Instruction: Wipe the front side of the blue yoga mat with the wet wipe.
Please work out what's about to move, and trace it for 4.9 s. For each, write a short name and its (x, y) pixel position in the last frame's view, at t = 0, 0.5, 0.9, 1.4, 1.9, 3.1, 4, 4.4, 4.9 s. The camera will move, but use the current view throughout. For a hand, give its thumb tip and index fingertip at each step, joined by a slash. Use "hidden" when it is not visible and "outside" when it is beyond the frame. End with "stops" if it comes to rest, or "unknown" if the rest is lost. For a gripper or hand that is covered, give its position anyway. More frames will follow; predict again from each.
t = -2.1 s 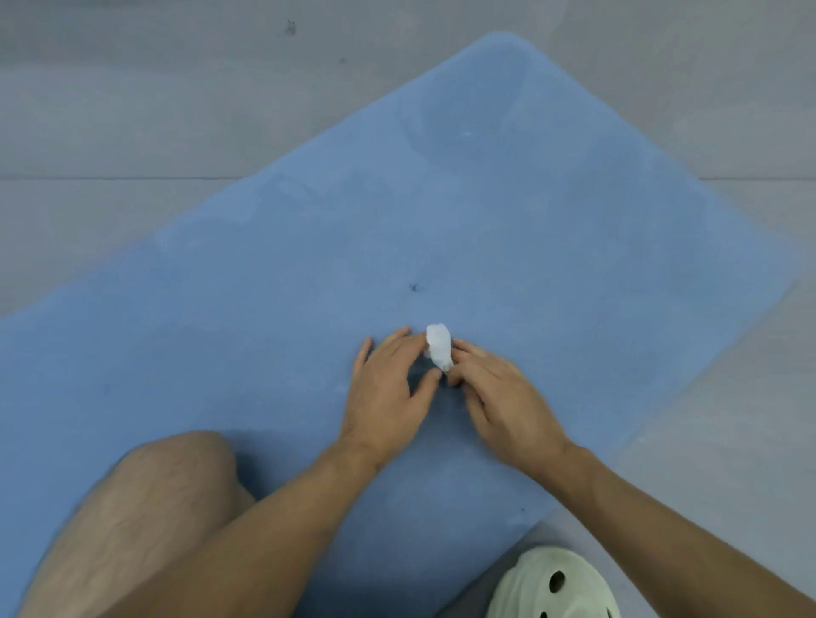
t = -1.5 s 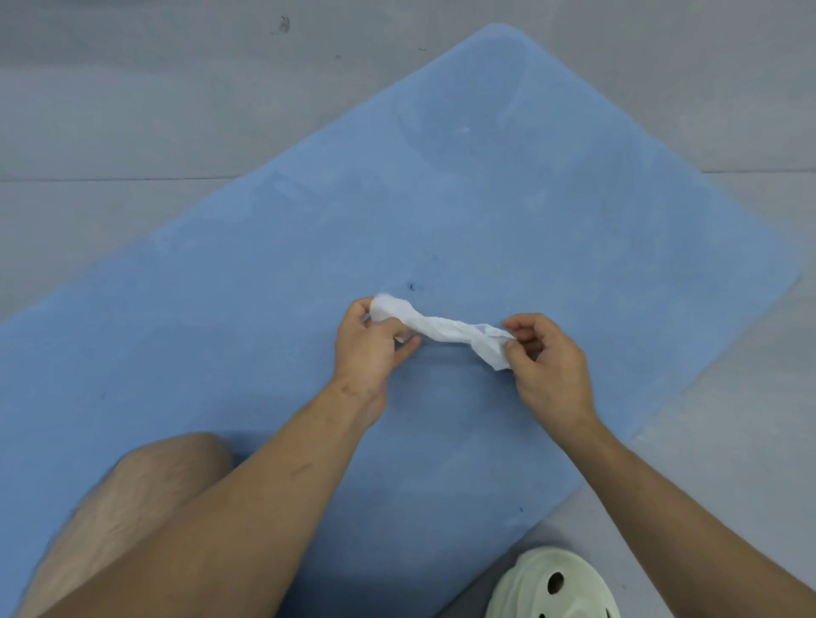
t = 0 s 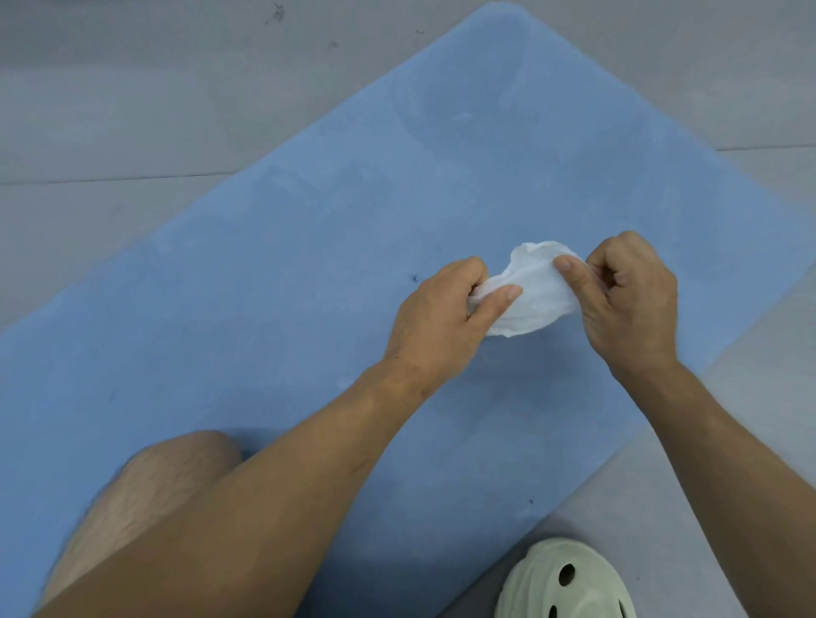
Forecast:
white wet wipe: (530, 291) (509, 338) (472, 352) (467, 282) (422, 283) (463, 330) (468, 356) (468, 214) (345, 1)
left hand: (512, 285)/(474, 307) (500, 353)/(483, 339) (414, 317)/(419, 301) (374, 333)/(355, 289) (372, 334)/(354, 290) (380, 334)/(366, 293) (442, 358)/(442, 316) (430, 221)/(443, 226) outside/(323, 33)
right hand: (568, 250)/(597, 284) (532, 296)/(545, 307) (443, 423)/(441, 362) (437, 332)/(459, 276) (391, 345)/(397, 292) (446, 387)/(460, 324) (487, 369)/(465, 327) (468, 220)/(453, 197) outside

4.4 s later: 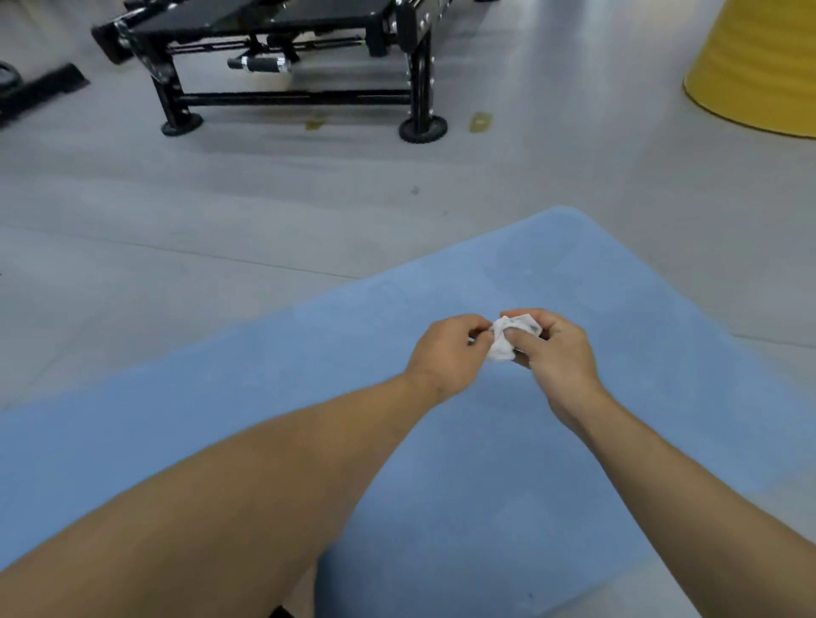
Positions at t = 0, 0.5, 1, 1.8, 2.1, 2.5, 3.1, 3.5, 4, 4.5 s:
white wet wipe: (510, 335) (463, 229) (170, 35) hidden hidden hidden outside outside outside (148, 568)
left hand: (485, 334)/(493, 340) (438, 221)/(449, 238) (160, 20)/(190, 49) unknown
right hand: (510, 339)/(502, 322) (452, 216)/(460, 212) outside unknown

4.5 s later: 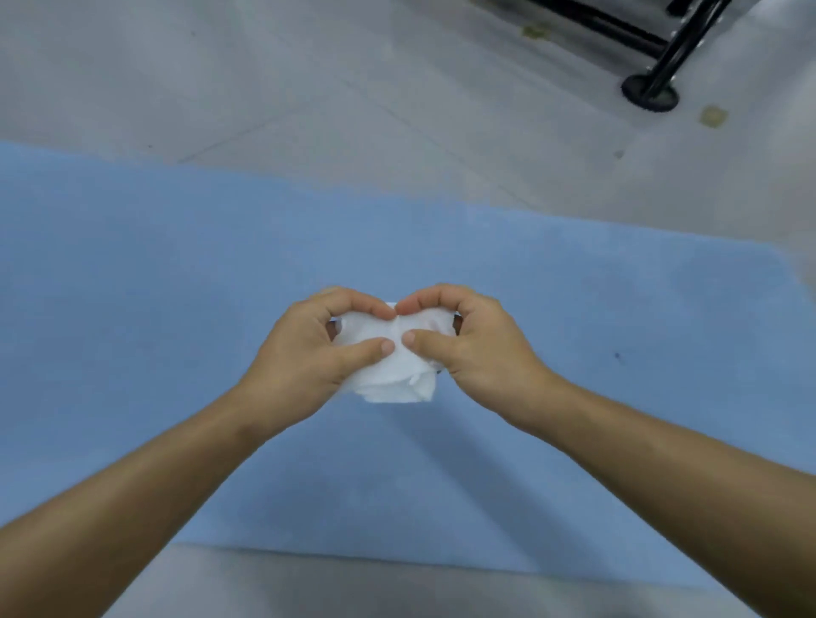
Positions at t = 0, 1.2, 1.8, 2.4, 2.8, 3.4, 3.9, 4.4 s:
white wet wipe: (393, 357) (416, 451) (390, 449) (432, 447) (477, 463) (555, 478) (542, 500) (620, 464)
left hand: (393, 345)/(391, 319) (362, 439)/(364, 398) (365, 438)/(365, 393) (367, 441)/(367, 397) (377, 455)/(384, 410) (453, 464)/(458, 422) (507, 468)/(520, 434) (526, 462)/(539, 427)
right hand: (408, 337)/(400, 315) (392, 513)/(411, 447) (372, 524)/(390, 454) (393, 529)/(421, 455) (427, 536)/(455, 467) (495, 533)/(528, 472) (470, 565)/(514, 500) (545, 509)/(586, 470)

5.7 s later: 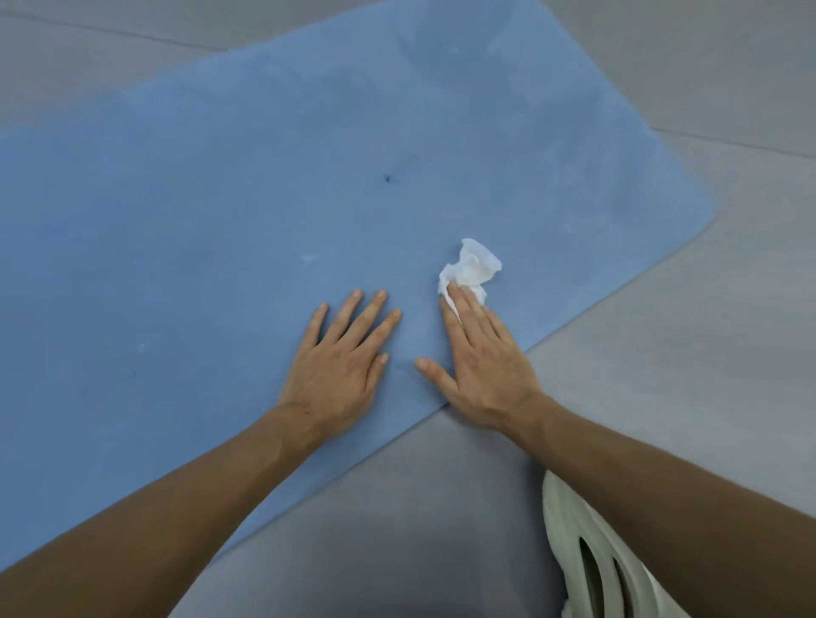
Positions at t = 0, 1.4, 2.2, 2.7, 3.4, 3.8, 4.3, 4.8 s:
white wet wipe: (468, 274) (342, 293) (227, 319) (123, 422) (29, 513) (42, 584) (105, 505) (66, 495)
left hand: (380, 351)/(387, 309) (305, 348)/(300, 302) (178, 424)/(166, 374) (97, 513)/(74, 461) outside outside/(35, 582) (95, 534)/(81, 502) outside
right hand: (423, 355)/(451, 293) (303, 395)/(322, 321) (233, 431)/(227, 351) (152, 552)/(135, 472) outside/(41, 565) outside (103, 517)/(91, 482) (58, 432)/(71, 447)

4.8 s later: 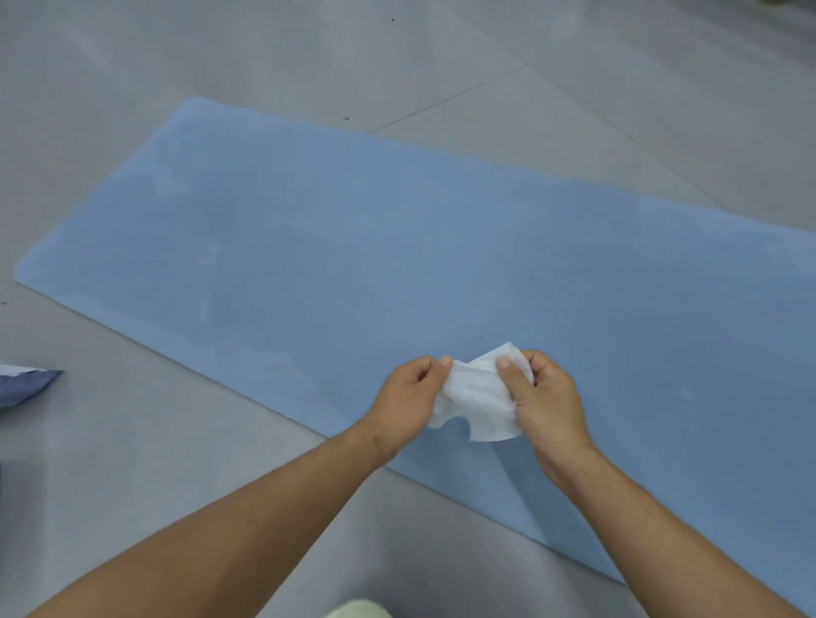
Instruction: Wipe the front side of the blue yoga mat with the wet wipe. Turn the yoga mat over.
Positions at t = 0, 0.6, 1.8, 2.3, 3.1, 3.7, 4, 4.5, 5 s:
white wet wipe: (481, 395) (470, 393) (526, 487) (545, 489) (611, 443) outside hidden hidden hidden
blue yoga mat with dark underside: (446, 312) (446, 312) (446, 312) (539, 314) (577, 303) (667, 149) (676, 127) outside outside
left hand: (447, 356)/(439, 391) (462, 346)/(483, 355) (448, 492)/(463, 447) (438, 463)/(466, 463) (458, 400)/(468, 397) (508, 235)/(581, 200) (564, 140)/(648, 88) unknown
right hand: (503, 361)/(501, 374) (454, 426)/(450, 403) (533, 563)/(535, 510) (581, 541)/(547, 486) (595, 461)/(656, 476) (707, 252)/(691, 258) (761, 57)/(787, 122) unknown

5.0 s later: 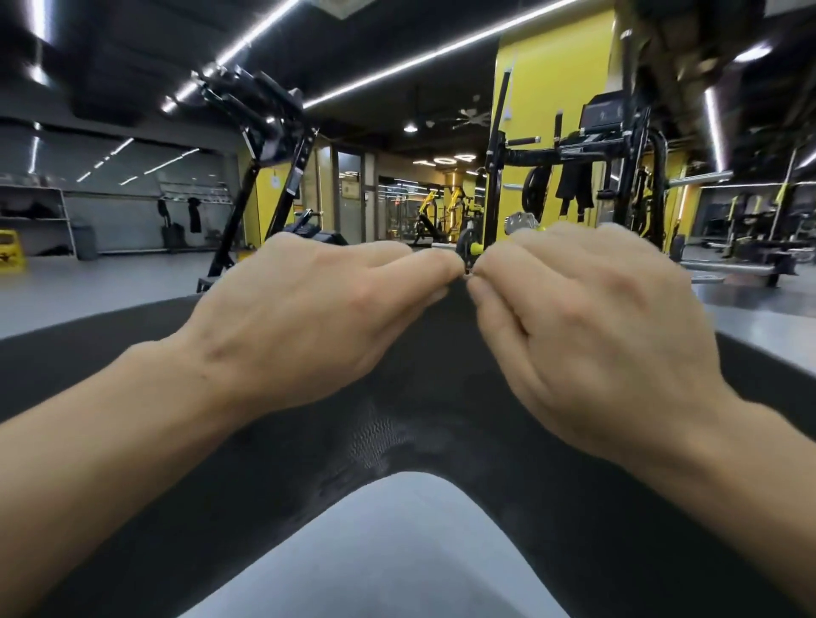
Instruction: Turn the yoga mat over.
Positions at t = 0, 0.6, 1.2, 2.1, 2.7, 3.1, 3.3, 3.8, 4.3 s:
blue yoga mat with dark underside: (421, 395) (410, 512) (416, 515) (425, 528) (424, 523) (430, 482) (437, 496) (470, 533) (463, 526)
left hand: (434, 274)/(442, 261) (430, 385)/(419, 381) (421, 357)/(398, 359) (452, 382)/(433, 403) (451, 413)/(430, 402) (441, 374)/(430, 376) unknown
right hand: (482, 267)/(503, 300) (442, 376)/(469, 390) (435, 357)/(461, 375) (455, 376)/(491, 391) (460, 410)/(477, 419) (461, 363)/(477, 374) (477, 347)/(498, 361) (518, 393)/(549, 424) (512, 378)/(518, 382)

